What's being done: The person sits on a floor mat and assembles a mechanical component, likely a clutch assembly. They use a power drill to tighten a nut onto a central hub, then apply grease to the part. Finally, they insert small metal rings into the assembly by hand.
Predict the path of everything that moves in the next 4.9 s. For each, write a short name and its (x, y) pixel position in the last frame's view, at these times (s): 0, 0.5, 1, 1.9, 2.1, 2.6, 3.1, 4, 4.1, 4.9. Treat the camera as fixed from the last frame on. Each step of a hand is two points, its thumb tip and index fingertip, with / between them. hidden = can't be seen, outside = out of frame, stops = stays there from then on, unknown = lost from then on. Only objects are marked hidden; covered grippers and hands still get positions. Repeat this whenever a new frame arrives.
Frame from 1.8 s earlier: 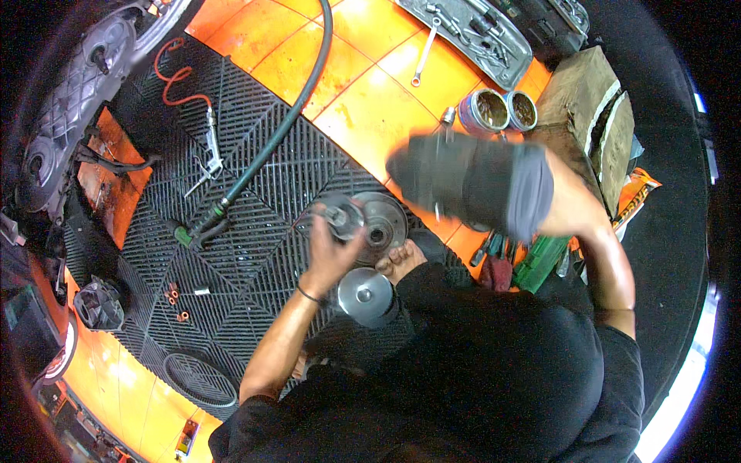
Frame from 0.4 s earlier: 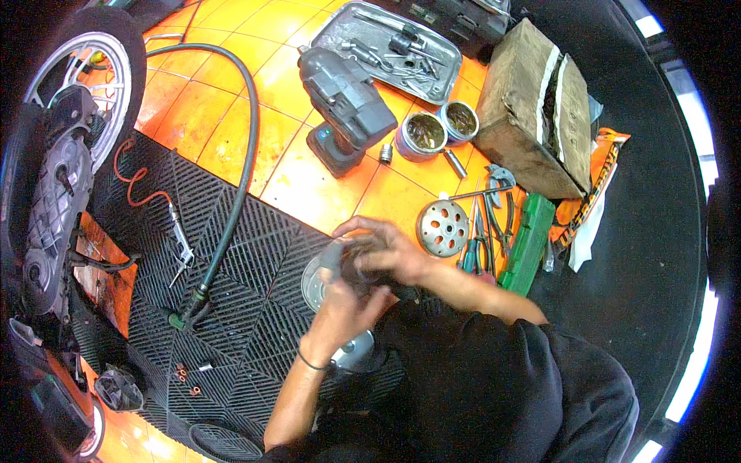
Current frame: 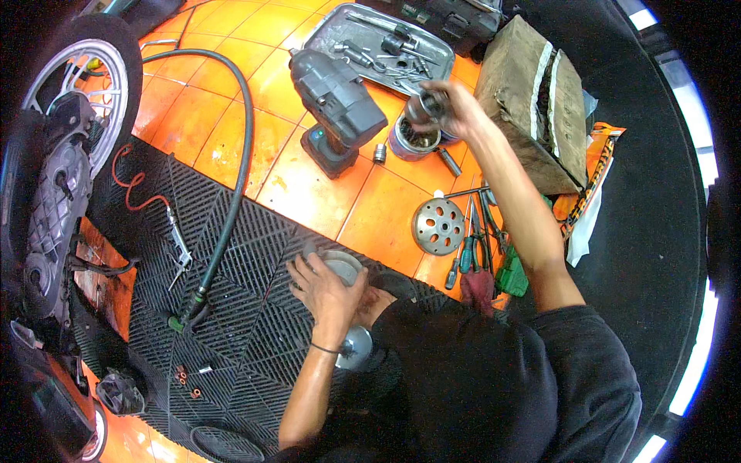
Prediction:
large metal socket: (426, 109) (402, 63) (402, 63) (402, 63) (402, 63) (402, 63) (402, 63) (402, 63) (402, 63) hidden
steel clutch pulley assembly: (338, 273) (339, 274) (295, 270) (280, 281) (279, 281) (278, 282) (280, 280) (280, 280) (278, 280) (319, 271)
open blue grease can: (413, 138) (413, 138) (415, 135) (416, 132) (413, 135) (411, 136) (426, 148) (438, 163) stops
left hand: (360, 273)/(308, 252) (359, 282)/(310, 251) (289, 271)/(251, 240) (253, 270)/(228, 264) (251, 271)/(228, 264) (250, 270)/(228, 267) (250, 268)/(230, 263) (253, 268)/(227, 269) (262, 269)/(226, 270) (299, 278)/(261, 261)
right hand: (423, 90)/(415, 93) (421, 78)/(419, 77) (413, 157)/(418, 124) (416, 155)/(420, 138) (415, 153)/(420, 138) (429, 161)/(424, 135) (454, 159)/(445, 148) (477, 173)/(463, 165) (479, 177)/(464, 167) (357, 260)/(333, 257)

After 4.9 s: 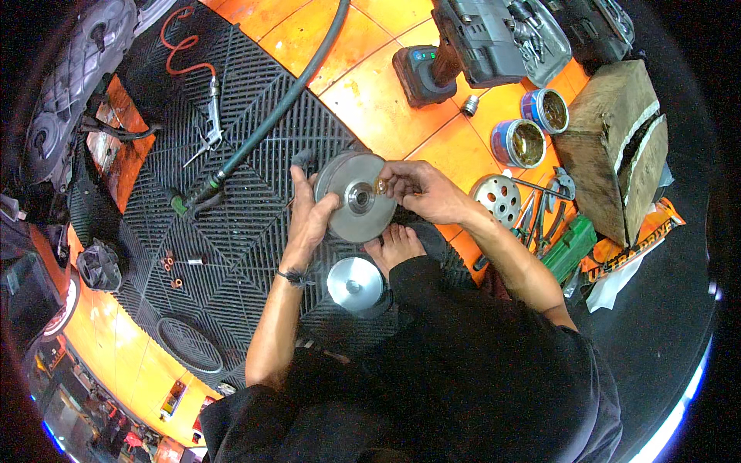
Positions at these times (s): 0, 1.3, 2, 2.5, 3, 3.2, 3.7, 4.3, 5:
steel clutch pulley assembly: (358, 197) (364, 195) (380, 186) (379, 183) (364, 182) (363, 193) (362, 197) (348, 191) (314, 189)
left hand: (336, 196)/(297, 164) (344, 195)/(314, 166) (370, 185)/(320, 157) (370, 186)/(320, 154) (359, 189)/(314, 163) (348, 191)/(313, 164) (344, 193)/(318, 171) (321, 181)/(292, 159) (188, 331)/(180, 326)
right hand: (407, 201)/(382, 188) (396, 232)/(374, 194) (399, 214)/(373, 182) (408, 220)/(378, 181) (378, 218)/(354, 206) (394, 242)/(372, 205) (394, 237)/(359, 210) (443, 211)/(413, 181) (430, 175)/(407, 161)

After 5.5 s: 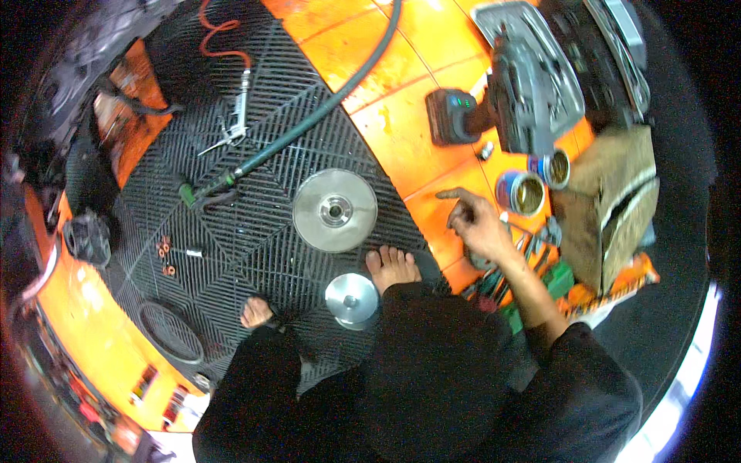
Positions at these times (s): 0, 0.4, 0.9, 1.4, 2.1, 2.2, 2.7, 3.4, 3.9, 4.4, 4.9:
red rag: (486, 303) (486, 303) (486, 303) (498, 312) (270, 170) (261, 185) (226, 197) (343, 214) (347, 213) (453, 233) (440, 238)
left hand: (223, 365)/(222, 361) (164, 244)/(160, 242) (217, 134)/(223, 123) (144, 171)/(148, 158) (237, 175)/(278, 154) (248, 181)/(266, 164) (235, 184)/(239, 171) (305, 190)/(290, 178) (311, 182)/(293, 175) (289, 193)/(274, 189) (277, 209)/(260, 192)
right hand: (459, 225)/(443, 202) (461, 279)/(457, 252) (497, 401)/(515, 386) (489, 317)/(521, 321) (287, 222)/(273, 178) (278, 229)/(272, 201) (304, 242)/(287, 214) (358, 243)/(339, 226) (343, 240)/(334, 217) (464, 211)/(461, 209) (449, 212)/(456, 211)

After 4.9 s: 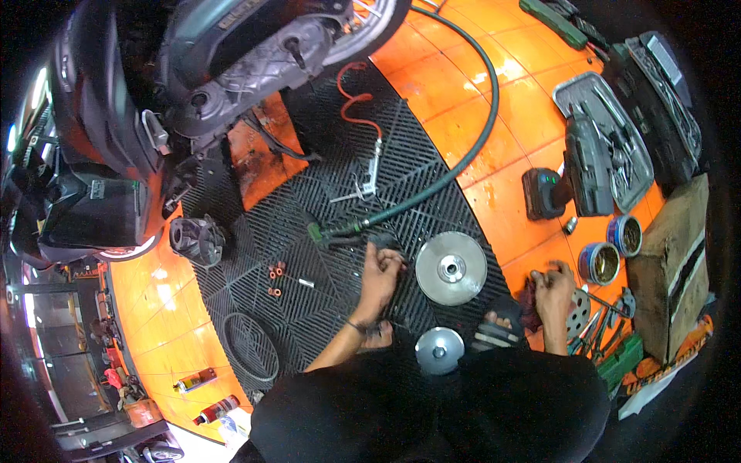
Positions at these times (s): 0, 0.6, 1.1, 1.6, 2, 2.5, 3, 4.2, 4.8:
silver variator pulley: (440, 351) (442, 348) (433, 351) (388, 318) (384, 334) (398, 349) stops
air blow gun with red coiled hose: (369, 183) (369, 183) (369, 183) (369, 183) (369, 183) (369, 183) (377, 185) (350, 180) (275, 276)
bunch of small copper-colored roller rings: (276, 277) (276, 277) (276, 277) (276, 277) (276, 277) (276, 277) (276, 277) (257, 271) (240, 268)
left hand: (394, 258)/(382, 241) (384, 268)/(378, 263) (383, 293)/(376, 283) (361, 289)/(389, 287) (394, 342)/(385, 311) (350, 307)/(333, 287) (288, 292)/(276, 282) (263, 259)/(263, 260) (234, 263)/(238, 273)
right hand: (539, 278)/(545, 278) (463, 336)/(470, 323) (437, 368)/(440, 351) (420, 338)/(399, 320) (406, 351)/(391, 345) (404, 187)/(381, 189) (395, 174)/(371, 179) (371, 183)/(341, 171) (284, 283)/(272, 267)

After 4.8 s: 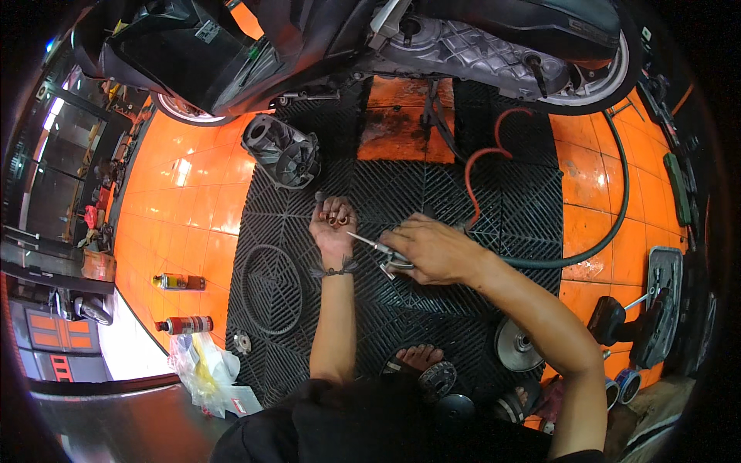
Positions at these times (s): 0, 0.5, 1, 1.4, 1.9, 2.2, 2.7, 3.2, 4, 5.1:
silver variator pulley: (437, 380) (437, 380) (437, 380) (437, 380) (437, 380) (437, 380) (437, 380) (437, 380) (437, 380) (477, 374)
air blow gun with red coiled hose: (391, 257) (368, 253) (364, 252) (355, 256) (358, 252) (355, 248) (354, 251) (361, 249) (526, 200) (526, 200)
bunch of small copper-colored roller rings: (336, 216) (307, 224) (316, 225) (315, 228) (316, 227) (317, 229) (316, 233) (317, 232) (412, 265) (462, 312)
left hand: (320, 202)/(321, 216) (297, 205)/(296, 218) (307, 206)/(306, 221) (304, 208)/(304, 225) (308, 209)/(305, 225) (306, 210)/(305, 226) (305, 211)/(305, 228) (306, 212)/(306, 227) (393, 239)/(390, 256) (459, 293)/(459, 298)
right hand: (396, 270)/(390, 244) (355, 267)/(374, 249) (353, 263)/(371, 247) (347, 266)/(363, 251) (349, 259)/(365, 246) (350, 261)/(364, 245) (348, 261)/(364, 246) (351, 258)/(368, 245) (426, 275)/(427, 251) (492, 379)/(497, 357)

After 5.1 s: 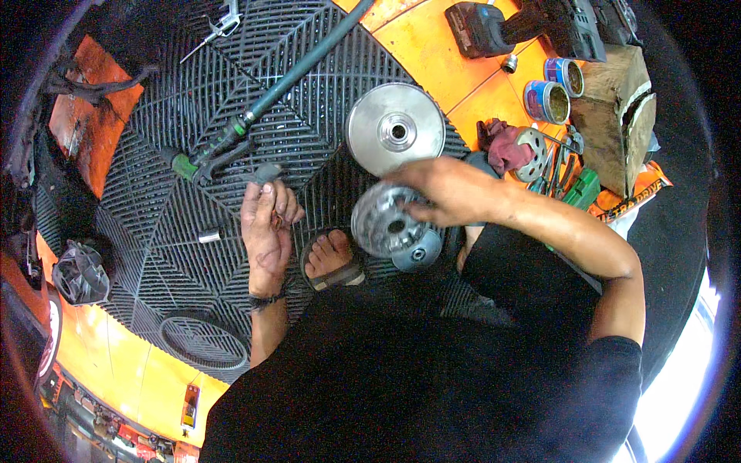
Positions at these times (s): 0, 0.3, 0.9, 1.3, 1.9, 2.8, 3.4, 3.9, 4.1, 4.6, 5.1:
silver variator pulley: (389, 220) (402, 141) (396, 133) stops
bunch of small copper-colored roller rings: (278, 215) (287, 197) (287, 199) (292, 199) (304, 190) (311, 192) (321, 200) (307, 194) (308, 192) (336, 214) (354, 228)
left hand: (269, 182)/(277, 182) (285, 161)/(292, 149) (286, 169)/(290, 156) (289, 169)/(295, 155) (287, 159)/(304, 143) (298, 162)/(311, 146) (298, 159)/(334, 144) (286, 160)/(304, 147) (289, 158)/(310, 146) (318, 178)/(336, 151) (348, 199)/(357, 179)
right hand: (410, 208)/(390, 181) (423, 121)/(413, 101) (428, 122)/(414, 103) (401, 119)/(402, 112) (410, 113)/(407, 103) (387, 124)/(390, 112) (347, 198)/(339, 181) (391, 158)/(379, 144) (387, 160)/(374, 145) (366, 210)/(344, 185) (371, 219)/(364, 195)

